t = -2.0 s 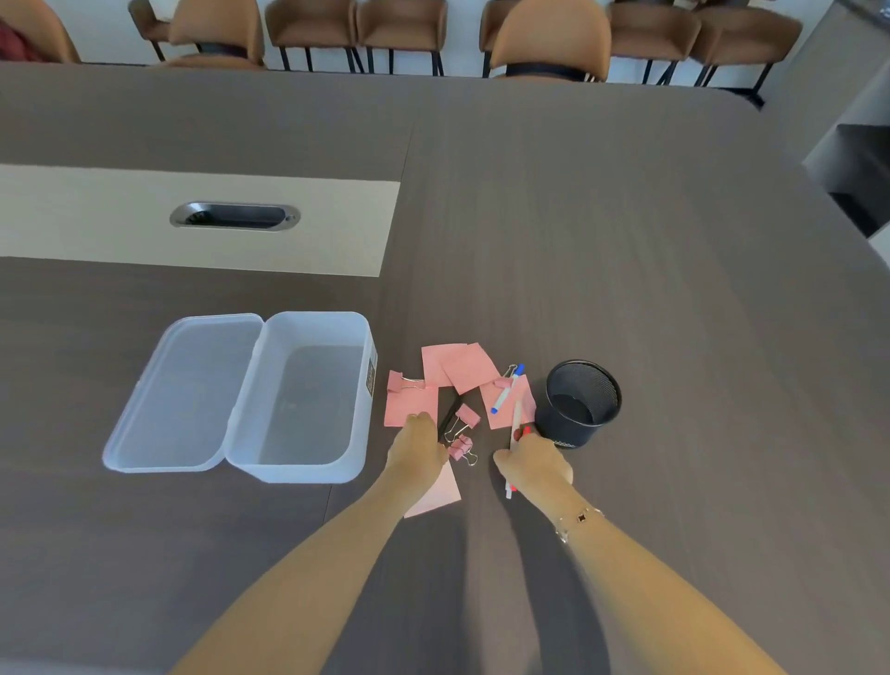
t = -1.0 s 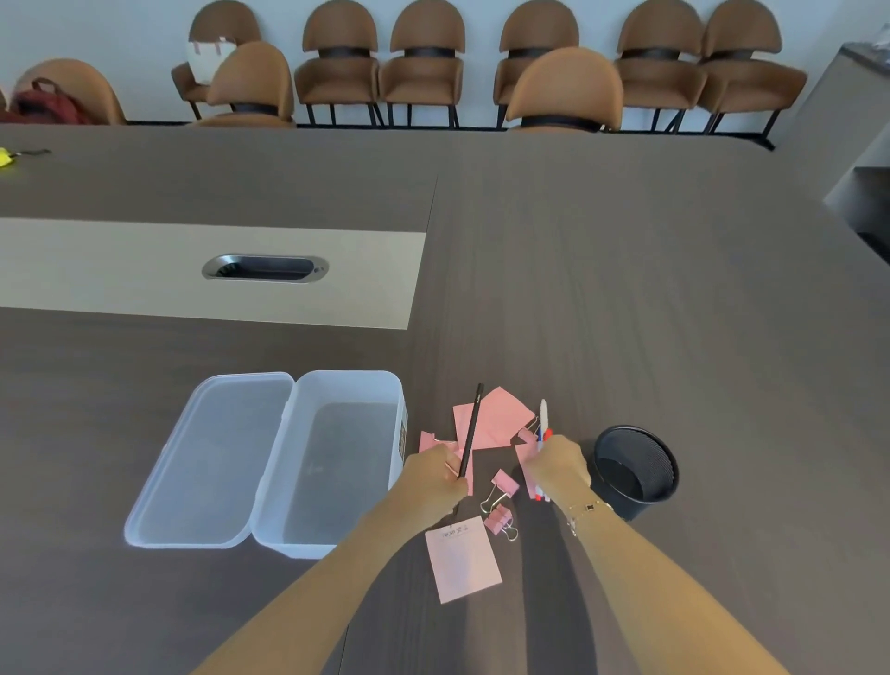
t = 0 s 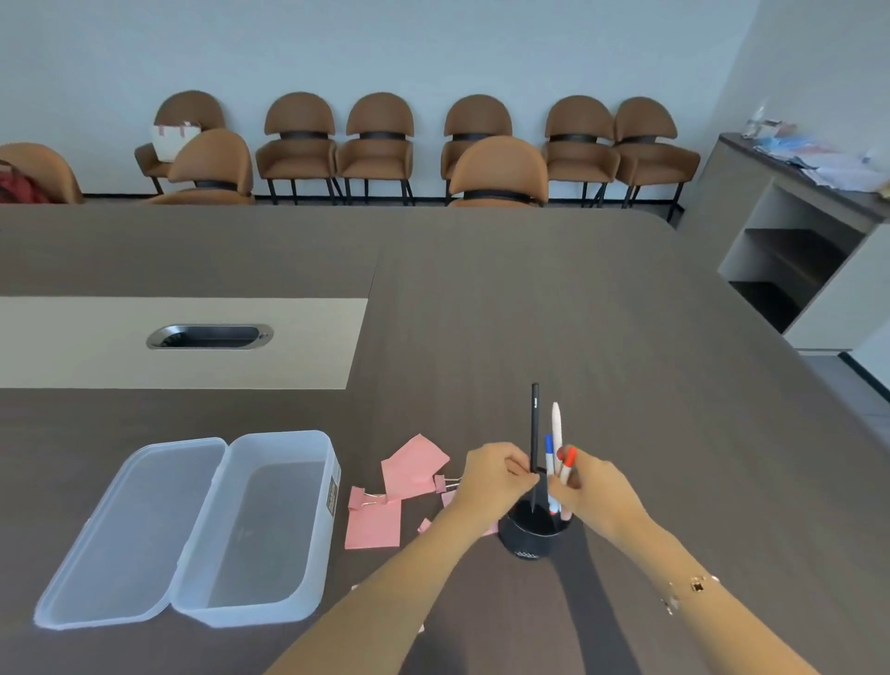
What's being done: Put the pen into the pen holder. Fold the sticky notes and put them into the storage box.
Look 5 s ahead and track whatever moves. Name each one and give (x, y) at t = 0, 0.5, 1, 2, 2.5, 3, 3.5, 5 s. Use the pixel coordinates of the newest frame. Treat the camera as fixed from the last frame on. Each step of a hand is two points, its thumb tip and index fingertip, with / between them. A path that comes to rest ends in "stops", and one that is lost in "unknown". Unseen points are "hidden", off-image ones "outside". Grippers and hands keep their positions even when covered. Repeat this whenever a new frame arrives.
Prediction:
black pen: (535, 443) (535, 474) stops
bunch of white pens: (558, 457) (521, 494) stops
pink sticky notes: (413, 466) (413, 466) (413, 466) (413, 466) (419, 481) (418, 492) (392, 481) (401, 487)
pink sticky note: (373, 525) (373, 525) (373, 525) (378, 561) (394, 593) (386, 537) hidden hidden
pale pink sticky note: (398, 617) (398, 617) (398, 617) (398, 617) (404, 641) (396, 578) hidden hidden
pink sticky note: (470, 511) (470, 511) (450, 499) (440, 464) hidden hidden hidden hidden
left hand: (532, 478)/(532, 472) (494, 479)/(499, 479) (372, 543)/(365, 531) (359, 566)/(350, 567) (377, 613)/(363, 574) (365, 554)/(359, 537) (388, 490)/(377, 475) (382, 488)/(382, 475)
right hand: (554, 481)/(552, 480) (544, 491)/(551, 484) (454, 512)/(444, 482) (432, 452)/(434, 459) (427, 492)/(404, 433) (418, 500)/(414, 455) (407, 452)/(404, 469) (422, 486)/(418, 483)

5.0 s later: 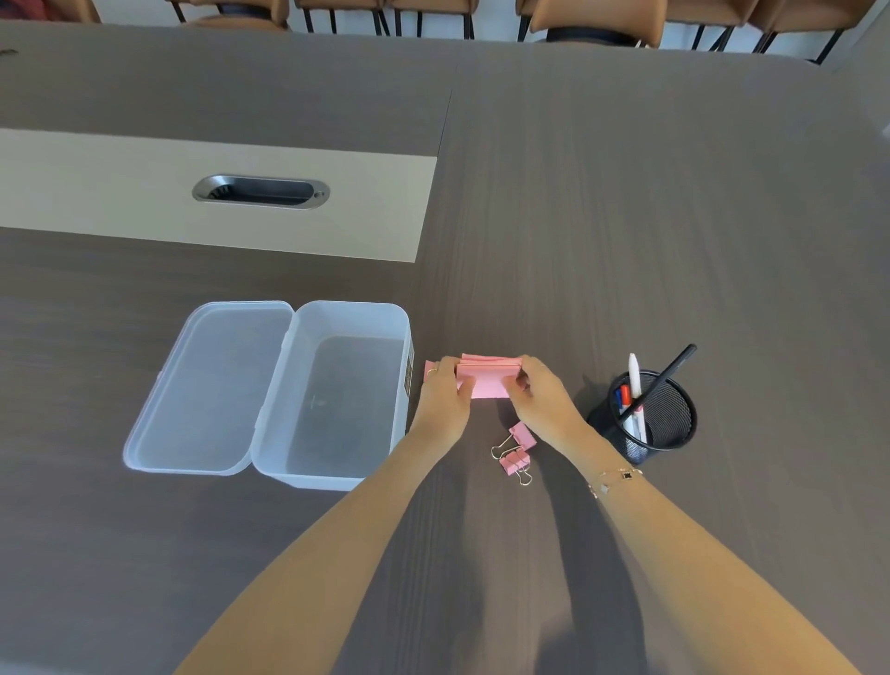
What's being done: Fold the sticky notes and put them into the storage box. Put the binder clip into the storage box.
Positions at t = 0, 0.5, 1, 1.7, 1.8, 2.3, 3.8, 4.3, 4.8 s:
pink sticky notes: (488, 376) (397, 305) (342, 353) (351, 361) stops
pink binder clip: (430, 369) (430, 369) (430, 369) (430, 369) (430, 369) (430, 369) (492, 352) (352, 409) (375, 416)
pair of pink binder clips: (517, 450) (517, 450) (517, 450) (517, 450) (520, 450) hidden (472, 399) (339, 435) (337, 451)
left hand: (465, 374)/(463, 361) (370, 300)/(367, 295) (331, 368)/(330, 374) (493, 418)/(496, 413) (525, 468)/(509, 432) (495, 448)/(499, 433) (470, 401)/(470, 388) (334, 439)/(347, 421) (304, 412)/(323, 410)
right hand: (509, 377)/(502, 373) (426, 313)/(430, 297) (368, 355)/(375, 341) (544, 405)/(535, 375) (554, 441)/(545, 408) (549, 438)/(543, 412) (495, 353)/(505, 355) (364, 402)/(362, 407) (378, 389)/(362, 384)

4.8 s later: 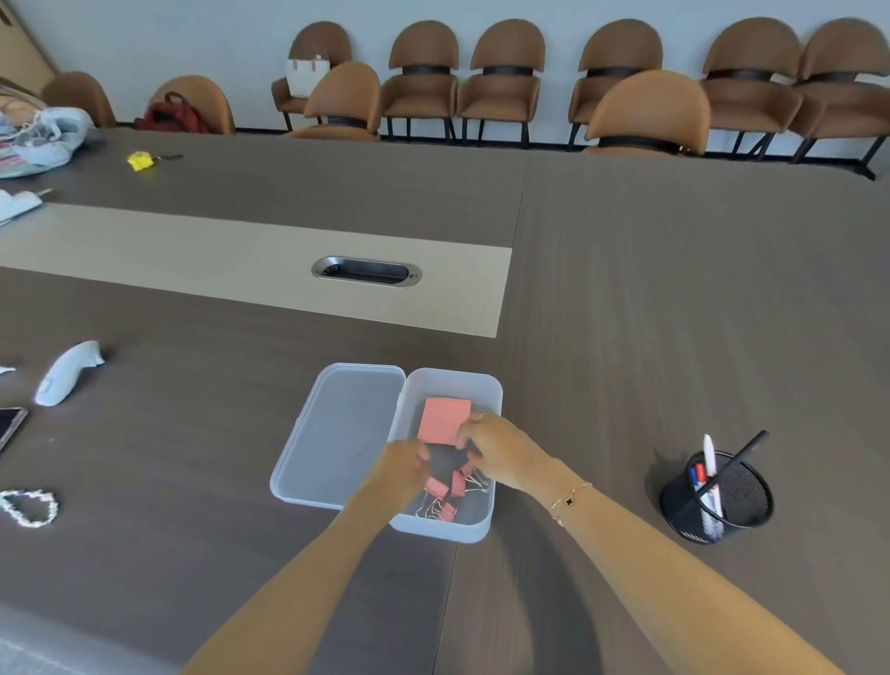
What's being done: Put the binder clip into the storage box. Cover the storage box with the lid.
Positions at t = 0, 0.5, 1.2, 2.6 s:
translucent storage box lid: (338, 434) (342, 434) (408, 420) (448, 441)
left hand: (414, 462)/(427, 462) (321, 465)/(270, 458) (407, 431)/(406, 416) (465, 477)/(405, 408)
right hand: (477, 447)/(461, 442) (489, 457)/(491, 444) (507, 431)/(504, 447) (494, 457)/(490, 455)

